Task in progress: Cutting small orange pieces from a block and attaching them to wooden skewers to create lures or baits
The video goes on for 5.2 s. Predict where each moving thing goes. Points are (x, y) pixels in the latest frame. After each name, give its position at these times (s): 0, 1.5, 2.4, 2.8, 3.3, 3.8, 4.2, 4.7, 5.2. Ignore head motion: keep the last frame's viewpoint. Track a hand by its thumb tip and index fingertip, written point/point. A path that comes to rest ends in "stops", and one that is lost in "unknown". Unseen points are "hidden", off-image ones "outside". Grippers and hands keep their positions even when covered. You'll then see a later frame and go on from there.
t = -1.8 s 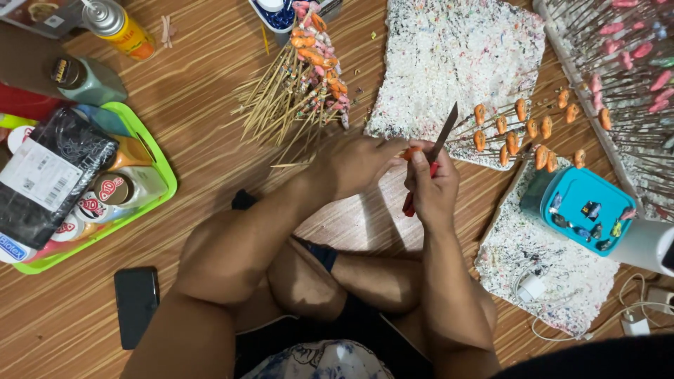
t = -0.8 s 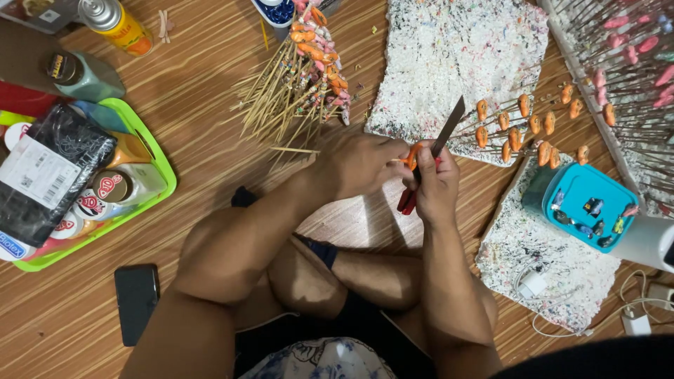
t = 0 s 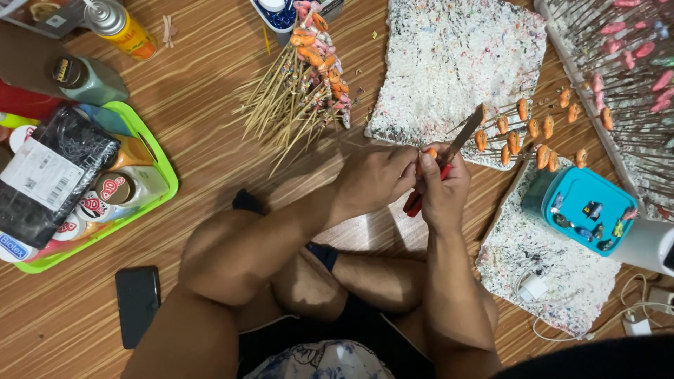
red utility knife: (445, 160) (452, 162) (454, 162) (451, 156) (440, 152) (444, 149) (410, 168) (401, 168) (401, 168)
wooden skewer with orange lure: (427, 156) (428, 171) (427, 168) (420, 156) (413, 148) (414, 147) (399, 114) stops
left hand: (410, 167)/(411, 160) (412, 173)/(422, 171) (419, 181)/(416, 177) (412, 174)/(410, 174) (398, 150)/(394, 149) (399, 150)/(405, 138) (386, 127)/(382, 119) (383, 124)/(377, 123) (382, 126)/(377, 127)
right hand: (426, 155)/(426, 149) (450, 155)/(434, 148) (445, 163)/(433, 154) (442, 149)/(434, 151) (428, 139)/(427, 137) (432, 141)/(425, 131) (422, 163)/(434, 122) (410, 162)/(420, 120) (409, 161)/(418, 121)

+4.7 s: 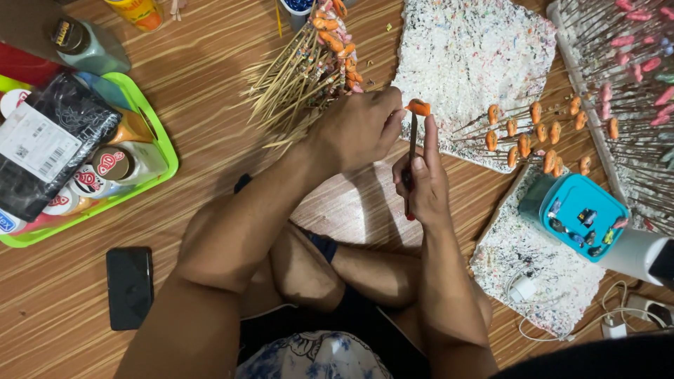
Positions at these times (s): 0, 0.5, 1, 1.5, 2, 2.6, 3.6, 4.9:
red utility knife: (411, 164) (410, 165) (413, 163) (414, 161) (417, 159) (411, 166) (413, 165) (452, 159)
wooden skewer with orange lure: (415, 107) (417, 108) (427, 132) (425, 143) (420, 132) (412, 117) (424, 131) (429, 147)
left hand: (398, 118)/(391, 117) (397, 121)/(391, 121) (404, 156)/(399, 132) (409, 163)/(405, 130) (415, 165)/(407, 139) (401, 121)/(387, 125) (398, 133)/(396, 134) (419, 143)/(418, 149)
right hand: (421, 159)/(434, 118) (420, 158)/(431, 118) (426, 153)/(439, 118) (425, 150)/(439, 117) (431, 145)/(441, 112) (424, 158)/(433, 118) (425, 154)/(436, 115) (434, 156)/(436, 136)

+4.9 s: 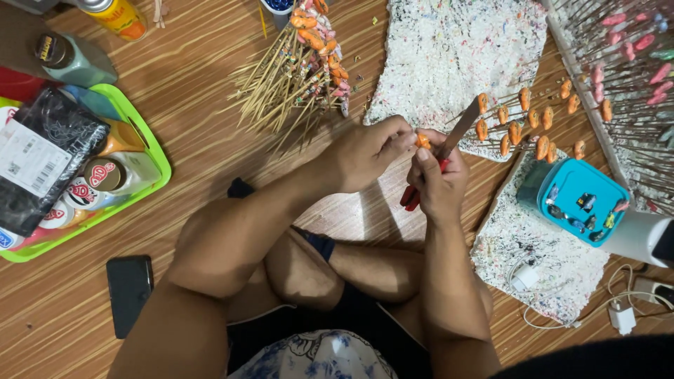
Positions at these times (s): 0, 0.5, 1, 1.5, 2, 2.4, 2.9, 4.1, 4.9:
red utility knife: (443, 153) (443, 149) (451, 144) (448, 143) (446, 144) (512, 140) (502, 128) (451, 143) (402, 162)
wooden skewer with orange lure: (419, 141) (417, 134) (400, 102) (314, 39) (314, 37) (314, 37) (314, 37) hidden hidden
wooden skewer with orange lure: (481, 130) (481, 130) (481, 130) (481, 130) (481, 130) (481, 130) (486, 130) (419, 135) (402, 96)
left hand: (407, 139)/(407, 144) (397, 144)/(392, 147) (369, 106)/(366, 110) (296, 64)/(299, 61) (310, 55)/(294, 50) (366, 97)/(356, 95) (395, 144)/(403, 119) (407, 144)/(408, 134) (385, 108)/(389, 100)
right hand: (425, 151)/(426, 130) (422, 146)/(427, 126) (425, 141)/(434, 119) (426, 143)/(437, 117) (422, 142)/(432, 118) (479, 134)/(507, 125) (476, 132)/(497, 122) (430, 138)/(431, 133) (413, 154)/(419, 111)

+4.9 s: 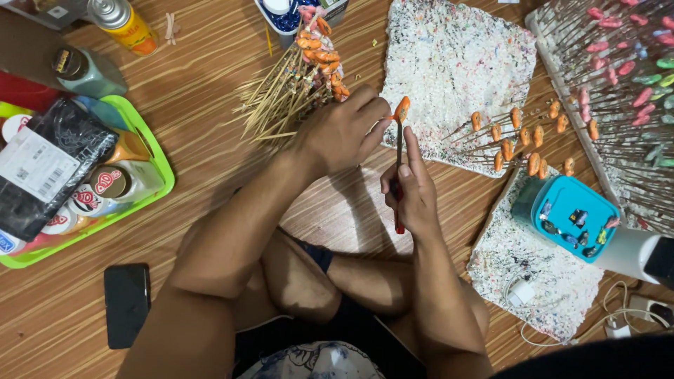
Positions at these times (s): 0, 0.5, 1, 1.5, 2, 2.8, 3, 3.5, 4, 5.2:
wooden skewer with orange lure: (399, 112) (398, 111) (408, 118) (419, 142) (407, 137) (399, 118) (397, 111) (402, 106) (405, 112) (414, 151)
left hand: (383, 122)/(386, 115) (380, 120)/(382, 116) (391, 135)/(384, 137) (399, 159)/(393, 157) (385, 139)/(379, 141) (376, 123)/(369, 128) (377, 121)/(369, 125) (383, 118)/(382, 116) (385, 123)/(384, 117) (405, 182)/(391, 150)
right hand: (409, 165)/(414, 126) (405, 167)/(410, 129) (410, 164)/(421, 127) (420, 158)/(430, 122) (409, 158)/(420, 123) (403, 161)/(414, 125) (403, 161)/(412, 125) (414, 166)/(422, 127) (407, 169)/(413, 130) (415, 160)/(426, 127)

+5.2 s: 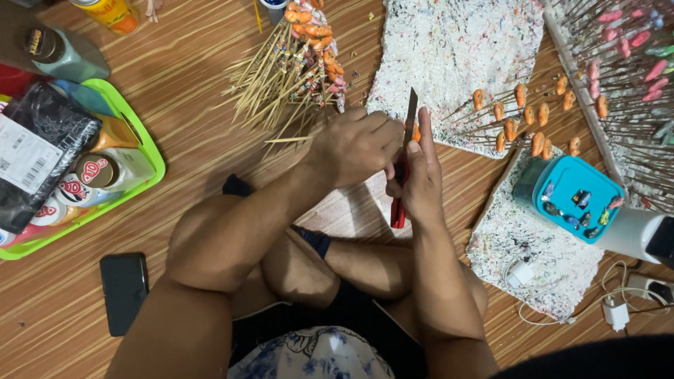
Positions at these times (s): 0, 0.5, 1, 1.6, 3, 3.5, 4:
wooden skewer with orange lure: (415, 134) (404, 110) (404, 103) (405, 103) (408, 124) hidden hidden
left hand: (405, 167)/(390, 133) (384, 114)/(383, 109) (373, 104)/(376, 102) (374, 107)/(377, 105) (398, 129)/(392, 129) (397, 130)/(391, 134) (402, 137)/(391, 134)
right hand: (416, 144)/(428, 108) (418, 153)/(427, 110) (406, 158)/(417, 112) (406, 156)/(415, 113) (416, 145)/(415, 111) (415, 138)/(413, 106) (414, 138)/(412, 104)

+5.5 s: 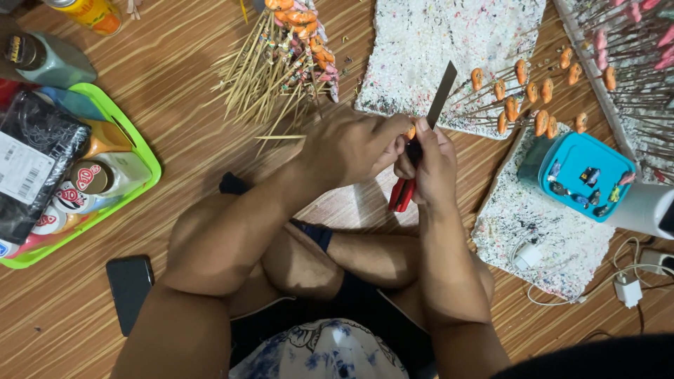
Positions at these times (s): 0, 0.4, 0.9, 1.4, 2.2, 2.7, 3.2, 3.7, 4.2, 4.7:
red utility knife: (423, 137) (433, 138) (439, 134) (450, 134) (457, 129) (511, 137) (521, 138) (506, 132) (505, 126) (441, 127)
wooden skewer with orange lure: (410, 132) (406, 126) (409, 120) (416, 119) (285, 12) (298, 0) stops
wooden skewer with orange lure: (511, 108) (511, 108) (511, 108) (511, 108) (511, 108) (511, 108) (512, 107) (499, 111) (485, 109) (420, 111)
left hand: (395, 135)/(408, 121) (387, 134)/(392, 125) (393, 123)/(402, 109) (393, 131)/(389, 122) (283, 48)/(267, 36) (349, 73)/(334, 61) (408, 115)/(410, 91) (401, 146)/(409, 113) (436, 123)/(453, 97) (388, 125)/(399, 115)
right hand: (426, 122)/(411, 130) (417, 132)/(416, 121) (426, 127)/(423, 129) (436, 123)/(434, 128) (435, 129)/(444, 105) (500, 121)/(514, 103) (505, 114)/(536, 100) (502, 107)/(511, 103) (482, 112)/(486, 121) (420, 115)/(427, 104)

